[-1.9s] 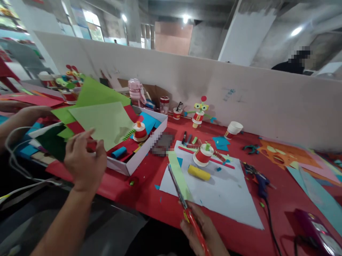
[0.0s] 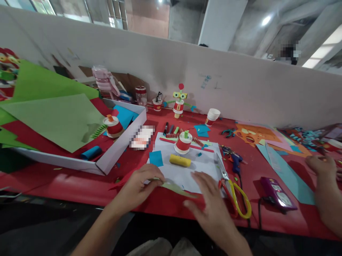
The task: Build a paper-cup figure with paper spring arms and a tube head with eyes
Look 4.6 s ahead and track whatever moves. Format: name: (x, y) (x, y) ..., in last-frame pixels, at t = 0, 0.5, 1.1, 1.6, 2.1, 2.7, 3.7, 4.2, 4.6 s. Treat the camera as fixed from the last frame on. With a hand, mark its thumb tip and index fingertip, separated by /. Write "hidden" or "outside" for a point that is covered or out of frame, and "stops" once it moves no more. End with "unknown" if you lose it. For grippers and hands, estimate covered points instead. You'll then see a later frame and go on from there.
light green paper strip: (174, 188) (168, 174) (178, 179) (165, 195) (169, 205) (173, 209) (169, 198) (174, 203) (171, 207)
left hand: (160, 177)/(164, 183) (136, 182)/(136, 170) (154, 189)/(155, 182) (167, 173)/(166, 170) (174, 179)/(173, 174) (178, 188)/(178, 188) (171, 180)/(172, 184) (177, 183)/(174, 184) (177, 182)/(175, 184)
right hand: (191, 193)/(193, 175) (186, 184)/(182, 188) (185, 193)/(181, 197) (169, 213)/(166, 228) (178, 211)/(165, 210) (182, 185)/(176, 185) (179, 184)/(178, 183) (180, 183)/(180, 187) (180, 184)/(181, 189)

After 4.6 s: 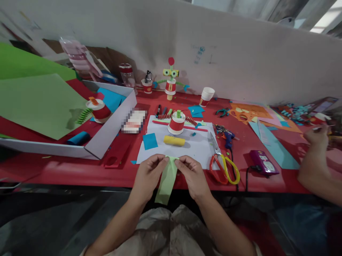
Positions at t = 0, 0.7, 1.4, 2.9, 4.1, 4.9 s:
scissors with red and yellow handles: (219, 155) (219, 155) (219, 155) (218, 154) (156, 189) (142, 182)
light green paper strip: (167, 181) (167, 188) (168, 186) (167, 169) (131, 149) (138, 150)
left hand: (171, 159)/(170, 162) (174, 163)/(171, 168) (177, 167)/(176, 170) (156, 158)/(153, 158) (123, 155)/(120, 157) (124, 156)/(125, 157)
right hand: (174, 160)/(176, 165) (177, 165)/(177, 172) (177, 167)/(177, 173) (218, 161)/(222, 154) (163, 197)/(155, 190) (140, 186)/(141, 182)

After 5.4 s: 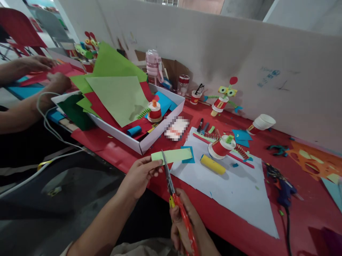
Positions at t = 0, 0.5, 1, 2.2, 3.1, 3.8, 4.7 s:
scissors with red and yellow handles: (173, 194) (202, 198) (238, 203) (246, 202) (252, 194) (213, 217) hidden
small light green paper cutout: hidden (172, 168) (212, 193) (221, 193) (224, 188) (207, 170) (207, 174)
left hand: (166, 162)/(163, 163) (180, 173)/(178, 173) (219, 194)/(216, 200) (225, 197)/(217, 200) (230, 189)/(220, 191) (212, 172)/(201, 174) (215, 177)/(203, 177)
right hand: (174, 202)/(168, 191) (202, 211)/(199, 192) (216, 199)/(224, 188) (227, 195)/(233, 188) (231, 190)/(238, 181) (211, 236)/(197, 207) unknown

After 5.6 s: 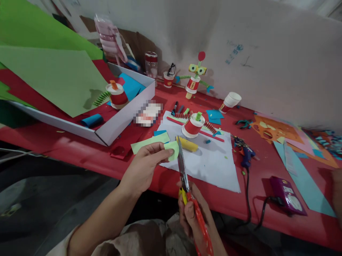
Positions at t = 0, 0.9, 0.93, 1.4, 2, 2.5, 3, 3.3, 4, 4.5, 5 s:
scissors with red and yellow handles: (187, 193) (185, 194) (185, 193) (185, 198) (185, 195) (187, 191) (187, 194) (189, 197) (185, 200) (187, 197) (188, 197)
left hand: (176, 151)/(167, 155) (170, 148)/(164, 151) (170, 147)/(164, 150) (168, 145)/(162, 148) (178, 150)/(172, 148) (181, 155)/(179, 153) (178, 155)/(174, 154) (177, 154)/(169, 156) (170, 151)/(164, 152) (179, 154)/(173, 158) (180, 157)/(175, 160)
right hand: (186, 196)/(175, 184) (183, 205)/(175, 191) (183, 205)/(175, 191) (181, 210)/(173, 193) (185, 203)/(175, 189) (187, 199)/(175, 191) (189, 205)/(181, 188) (189, 206)/(178, 191) (182, 215)/(174, 195) (185, 209)/(177, 190) (189, 209)/(182, 189)

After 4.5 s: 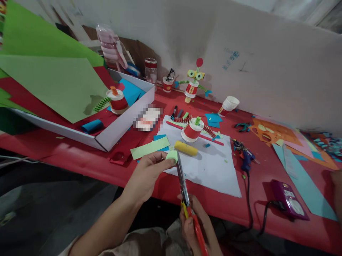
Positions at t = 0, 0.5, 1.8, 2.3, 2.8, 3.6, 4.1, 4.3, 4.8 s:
scissors with red and yellow handles: (187, 203) (188, 203) (187, 206) (187, 208) (189, 234) (228, 177) (203, 204) (196, 206) (194, 204)
small light green paper cutout: (172, 157) (174, 161) (167, 156) (165, 155) (138, 138) (178, 158) (178, 163) (177, 167) (178, 166)
left hand: (179, 159)/(173, 163) (180, 163)/(175, 165) (172, 158)/(164, 161) (168, 156)/(163, 158) (143, 139)/(131, 140) (181, 161)/(174, 161) (181, 164)/(175, 164) (182, 166)/(176, 169) (182, 166)/(179, 168)
right hand: (185, 216)/(177, 196) (189, 216)/(182, 195) (187, 220)/(176, 202) (186, 220)/(179, 203) outside/(185, 226) (224, 183)/(228, 174) (201, 210)/(186, 202) (196, 215)/(181, 201) (202, 225)/(185, 201)

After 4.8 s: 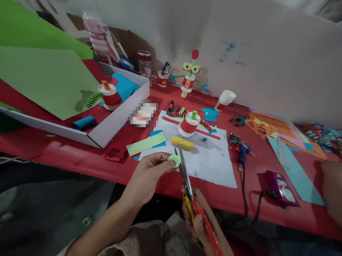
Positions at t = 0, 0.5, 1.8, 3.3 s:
scissors with red and yellow handles: (191, 197) (191, 197) (190, 192) (201, 184)
small light green paper cutout: (174, 161) (173, 161) (167, 156) (171, 161)
left hand: (178, 160)/(175, 163) (177, 162)/(173, 165) (171, 155)/(164, 157) (175, 163)/(169, 165)
right hand: (198, 216)/(183, 194) (193, 209)/(180, 195) (189, 207)/(180, 189) (189, 191)/(190, 177)

